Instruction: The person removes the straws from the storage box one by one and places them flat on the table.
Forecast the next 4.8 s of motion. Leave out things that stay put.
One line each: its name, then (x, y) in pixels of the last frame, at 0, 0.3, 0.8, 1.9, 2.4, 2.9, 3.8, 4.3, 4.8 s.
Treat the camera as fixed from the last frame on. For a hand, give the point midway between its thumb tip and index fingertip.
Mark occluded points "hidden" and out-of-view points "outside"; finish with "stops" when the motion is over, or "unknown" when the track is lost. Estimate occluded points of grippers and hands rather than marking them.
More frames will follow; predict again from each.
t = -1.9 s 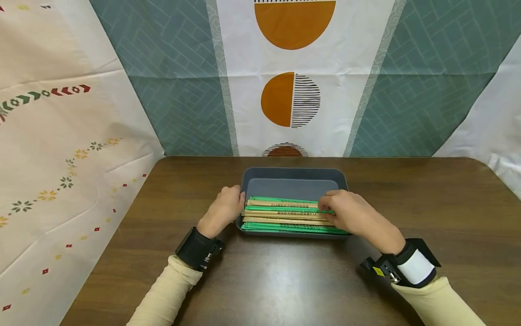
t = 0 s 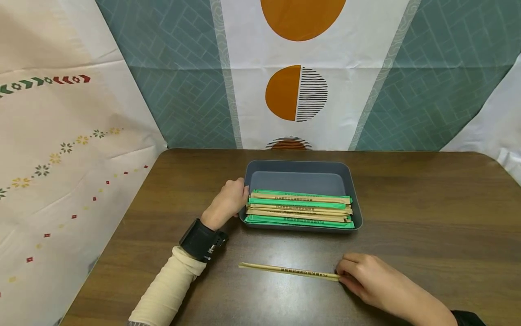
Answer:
green paper-wrapped straw: (297, 203) (297, 203) (297, 203) (300, 212) (295, 269) (294, 274) stops
right hand: (337, 280) (338, 271) (332, 209) (347, 227) (339, 276) (338, 288) (336, 257) (334, 216) (333, 206)

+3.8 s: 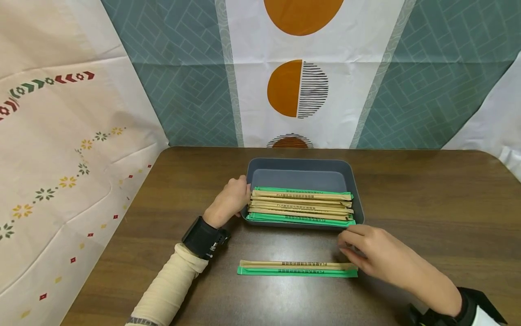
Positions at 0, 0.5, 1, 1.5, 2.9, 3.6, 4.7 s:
tan paper-wrapped straw: (301, 196) (301, 196) (301, 195) (302, 193) (299, 259) (301, 283) (303, 280)
right hand: (340, 251) (337, 211) (336, 201) (338, 203) (343, 266) (342, 291) (345, 226)

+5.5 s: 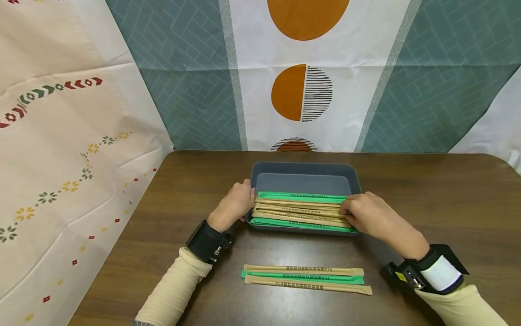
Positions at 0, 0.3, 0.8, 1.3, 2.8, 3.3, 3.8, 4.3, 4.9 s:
tan paper-wrapped straw: (304, 210) (304, 210) (305, 207) (303, 268) (308, 294) stops
thin tan paper-wrapped straw: hidden hidden hidden hidden hidden (304, 206) (306, 204) (302, 233) (303, 303)
right hand: (345, 219) (345, 218) (355, 220) (356, 276) (346, 212) (342, 220) (346, 217) (354, 242) (354, 305)

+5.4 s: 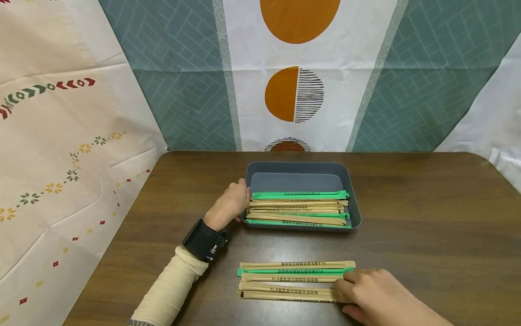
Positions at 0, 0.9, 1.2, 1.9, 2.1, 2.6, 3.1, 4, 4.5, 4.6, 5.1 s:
thin tan paper-wrapped straw: hidden hidden (299, 205) (300, 201) (301, 200) (299, 222) (298, 300) (300, 310) stops
right hand: (341, 299) (329, 206) (332, 209) (330, 208) (334, 207) (346, 235) (343, 303) (340, 252) (335, 201) (333, 202) (333, 206)

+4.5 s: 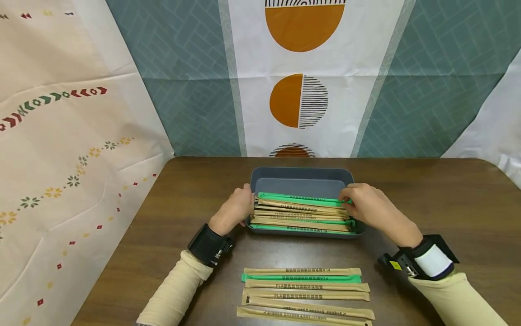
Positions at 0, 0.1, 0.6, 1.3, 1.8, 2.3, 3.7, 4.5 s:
green paper-wrapped straw: (305, 200) (306, 201) (305, 208) (301, 247) (300, 323) stops
thin tan paper-wrapped straw: hidden hidden hidden hidden hidden (305, 204) (305, 203) (299, 291)
right hand: (339, 206) (337, 207) (337, 211) (344, 258) outside (349, 305) (343, 210) (347, 299)

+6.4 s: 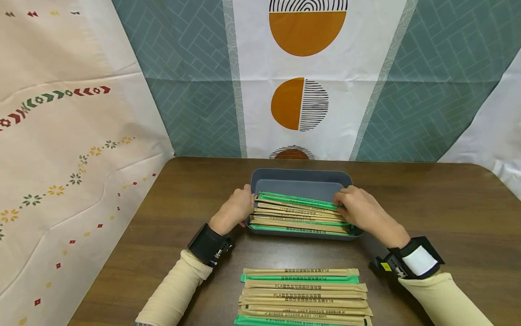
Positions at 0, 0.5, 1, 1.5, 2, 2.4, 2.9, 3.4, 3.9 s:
green paper-wrapped straw: (306, 200) (301, 213) (300, 276) (301, 281) (303, 285) stops
thin tan paper-wrapped straw: hidden (305, 201) (305, 201) (305, 201) (305, 201) (305, 201) (306, 198) (301, 191) (295, 217)
right hand: (334, 208) (339, 217) (345, 278) (342, 289) (340, 234) (338, 208) (344, 208) (343, 204) (348, 227)

